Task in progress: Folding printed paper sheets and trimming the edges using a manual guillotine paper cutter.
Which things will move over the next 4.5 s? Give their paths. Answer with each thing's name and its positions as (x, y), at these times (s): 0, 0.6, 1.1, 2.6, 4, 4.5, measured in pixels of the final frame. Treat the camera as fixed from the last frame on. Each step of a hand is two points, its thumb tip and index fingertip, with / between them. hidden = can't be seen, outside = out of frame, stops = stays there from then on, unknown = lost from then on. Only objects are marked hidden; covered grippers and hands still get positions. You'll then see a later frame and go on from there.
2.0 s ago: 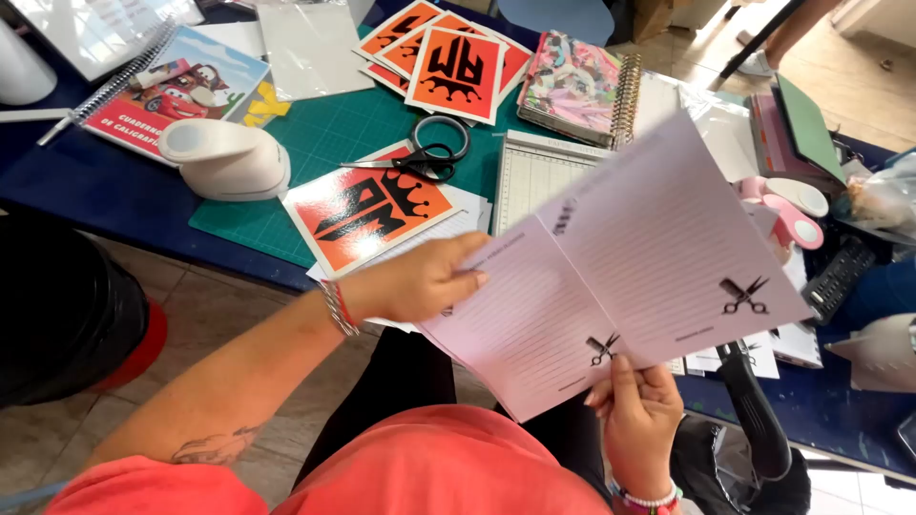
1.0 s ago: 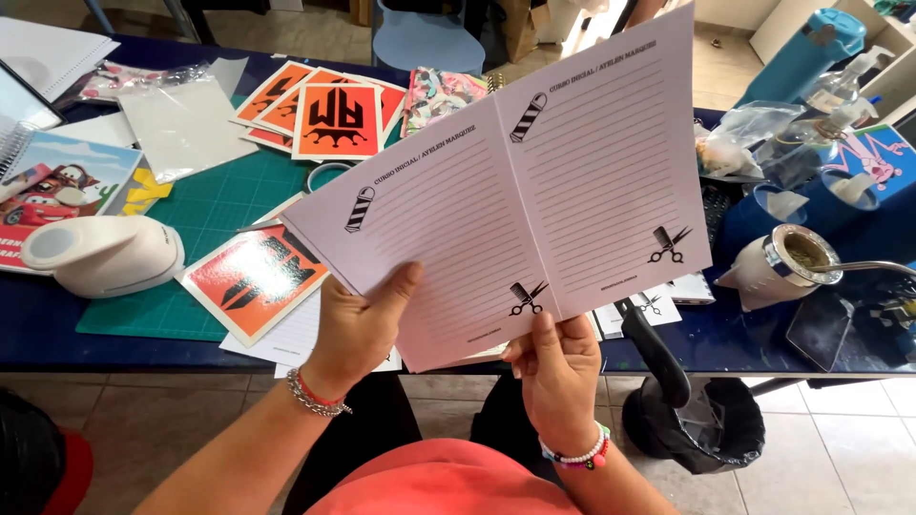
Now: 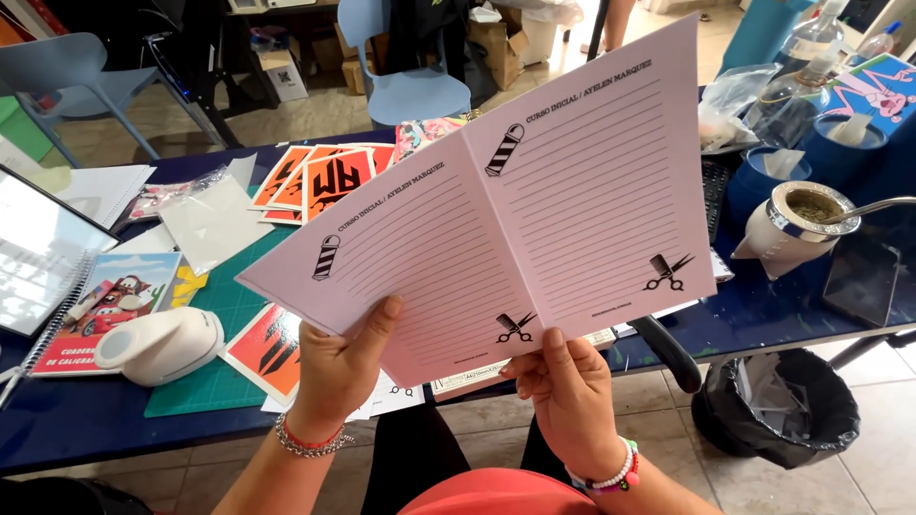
printed lined paper sheets: (501, 222) (511, 231) (498, 237) (501, 275) (498, 238) (500, 246)
left hand: (395, 305)/(393, 286) (395, 305)/(393, 290) (381, 307)/(374, 284) (396, 350)/(322, 293) (415, 310)/(397, 287) (409, 303)/(408, 276)
right hand: (556, 335)/(543, 362) (550, 344)/(523, 364) (535, 368)/(524, 388) (545, 351)/(549, 346) (545, 360)/(559, 351) (545, 344)/(553, 347)

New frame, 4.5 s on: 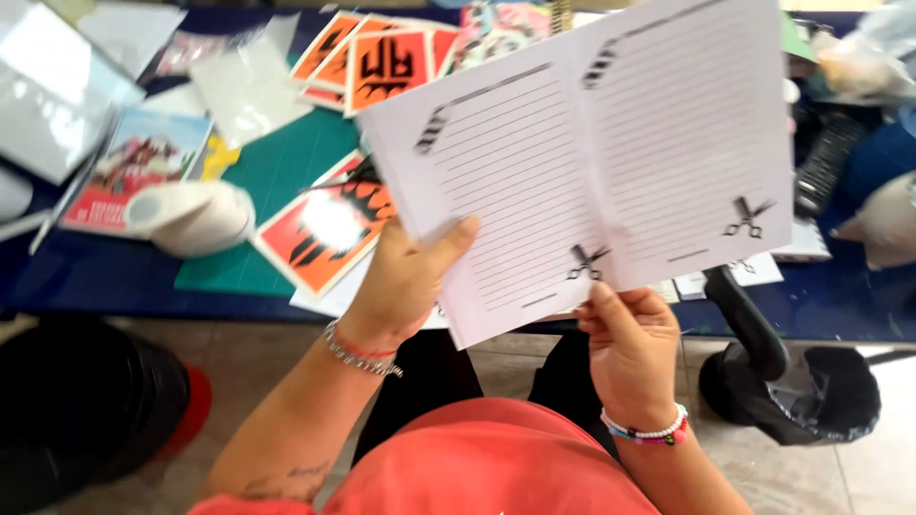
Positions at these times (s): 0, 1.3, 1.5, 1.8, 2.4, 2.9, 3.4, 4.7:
printed lined paper sheets: (587, 172) (608, 178) (542, 156) (419, 158) (387, 157) (498, 216) (670, 226) (657, 212)
black guillotine cutter blade arm: (740, 315) (740, 315) (740, 315) (700, 254) (833, 97) stops
left hand: (474, 219)/(476, 188) (473, 216)/(487, 188) (437, 209)/(432, 178) (351, 223)/(339, 190) (344, 219)/(324, 187) (433, 238)/(429, 217) (592, 222)/(592, 219) (663, 217)/(639, 170)
right hand: (602, 290)/(612, 296) (602, 273)/(607, 274) (593, 311)/(597, 278) (711, 367)/(777, 318) (793, 172)/outside (811, 231)/(837, 192) (766, 282)/(794, 257) (648, 279)/(635, 249)

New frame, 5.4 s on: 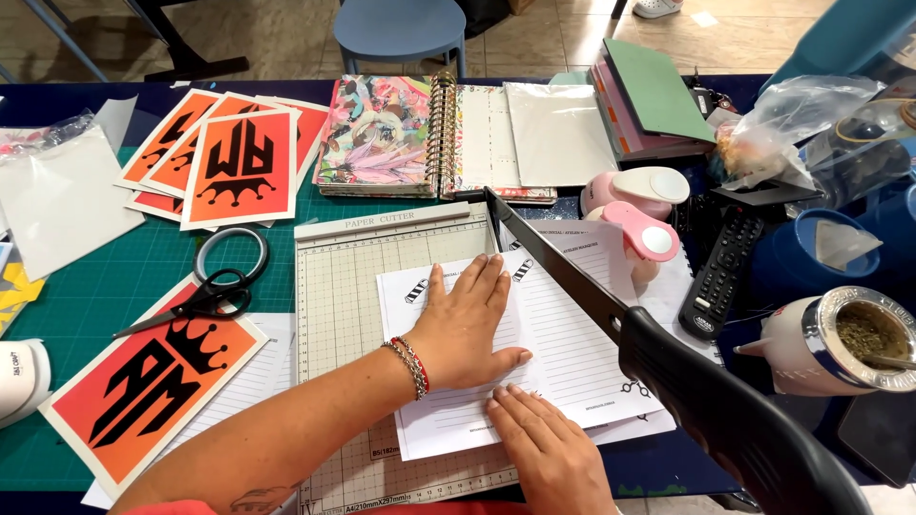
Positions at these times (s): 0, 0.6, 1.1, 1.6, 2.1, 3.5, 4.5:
black guillotine cutter blade arm: (637, 329) (637, 329) (637, 329) (637, 329) (637, 329) (637, 329) (636, 389)
left hand: (530, 353)/(506, 275) (530, 356)/(506, 274) (531, 379)/(507, 278) (536, 392)/(507, 276) (533, 397)/(506, 277) (534, 402)/(505, 276) (531, 420)/(503, 280)
right hand: (519, 434)/(490, 403) (516, 434)/(489, 411) (555, 476)/(559, 481) (566, 469)/(564, 428) (569, 467)/(566, 427) (562, 467)/(571, 423) outside/(775, 426)

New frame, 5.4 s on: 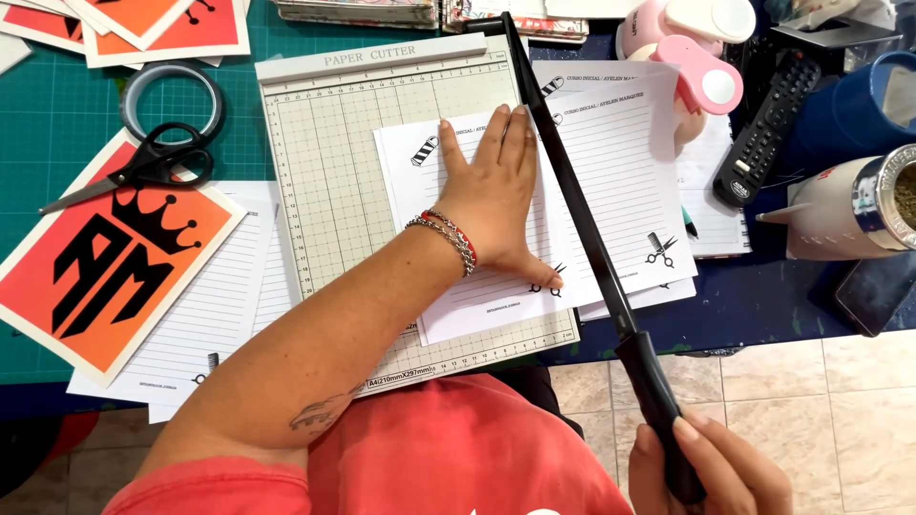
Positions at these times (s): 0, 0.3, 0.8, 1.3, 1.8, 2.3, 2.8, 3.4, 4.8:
printed lined paper sheets: (530, 215) (530, 217) (519, 215) (485, 220) (476, 215) (477, 222) (479, 230) (483, 268) (387, 267)
black guillotine cutter blade arm: (601, 272) (603, 274) (585, 254) (577, 252) (576, 252) (573, 254) (691, 309) (661, 271) (661, 271)
left hand: (561, 295)/(532, 134) (563, 295)/(534, 133) (561, 295)/(536, 134) (564, 295)/(534, 130) (565, 295)/(536, 128) (566, 300)/(538, 138) (562, 301)/(537, 138) (567, 298)/(553, 181) (359, 449)/(353, 352)
right hand: (647, 420)/(691, 430) (625, 433)/(679, 399) (614, 389)/(642, 355) (599, 390)/(624, 360) (596, 386)/(618, 360) (592, 390)/(609, 365) (714, 432)/(901, 461) (579, 332)/(608, 282) (440, 321)/(445, 308)

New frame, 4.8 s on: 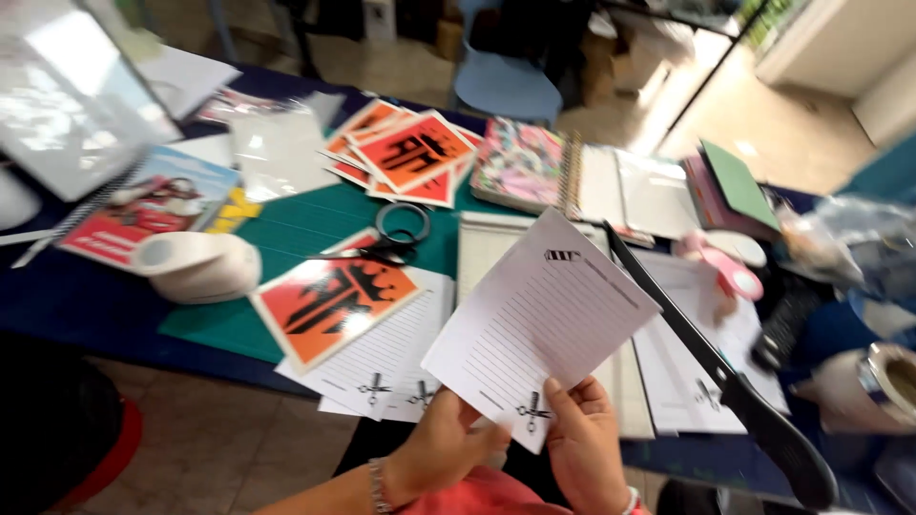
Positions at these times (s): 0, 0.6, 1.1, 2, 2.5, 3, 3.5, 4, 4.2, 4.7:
printed lined paper sheets: (538, 326) (549, 353) (539, 351) (549, 333) (556, 352) (595, 350) (603, 344) stops
left hand: (514, 427)/(509, 372) (492, 347)/(498, 354) (493, 352)/(496, 350) (470, 317)/(489, 308) (485, 316)/(495, 313) (575, 291)/(577, 271) (583, 280)/(607, 274) (591, 287)/(610, 270) stops
right hand: (554, 383)/(557, 376) (598, 378)/(606, 364) (572, 372)/(577, 355) (564, 356)/(580, 339) (575, 383)/(577, 363) (617, 402)/(601, 394) (615, 389)/(599, 394) (609, 390)/(589, 388) stops

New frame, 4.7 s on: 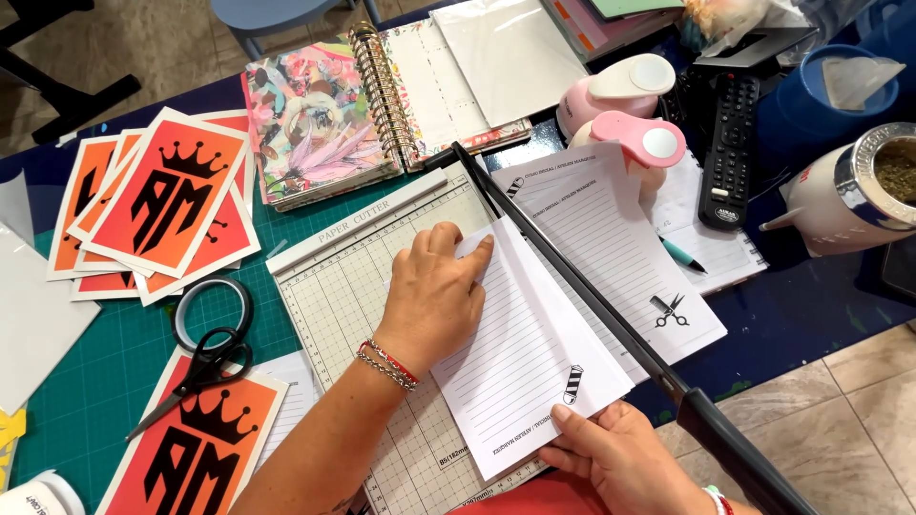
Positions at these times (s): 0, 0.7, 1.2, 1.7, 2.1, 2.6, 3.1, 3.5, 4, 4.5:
printed lined paper sheets: (521, 351) (524, 345) (520, 344) (506, 343) (504, 345) (503, 348) stops
black guillotine cutter blade arm: (651, 362) (651, 362) (651, 362) (628, 336) (621, 343) (601, 339) (597, 331) stops
left hand: (474, 284)/(489, 242) (540, 339)/(498, 244) (537, 343)/(498, 247) (535, 341)/(487, 247) (534, 342)/(480, 256) (533, 342)/(482, 246) (535, 335)/(499, 240) (553, 349)/(496, 239) (563, 367)/(501, 241) (564, 363)/(500, 238)
right hand: (556, 411)/(532, 409) (558, 468)/(526, 463) (604, 502)/(583, 499) (753, 505)/(738, 454) (723, 487)/(710, 444) (704, 479)/(689, 442) (700, 483)/(686, 436) stops

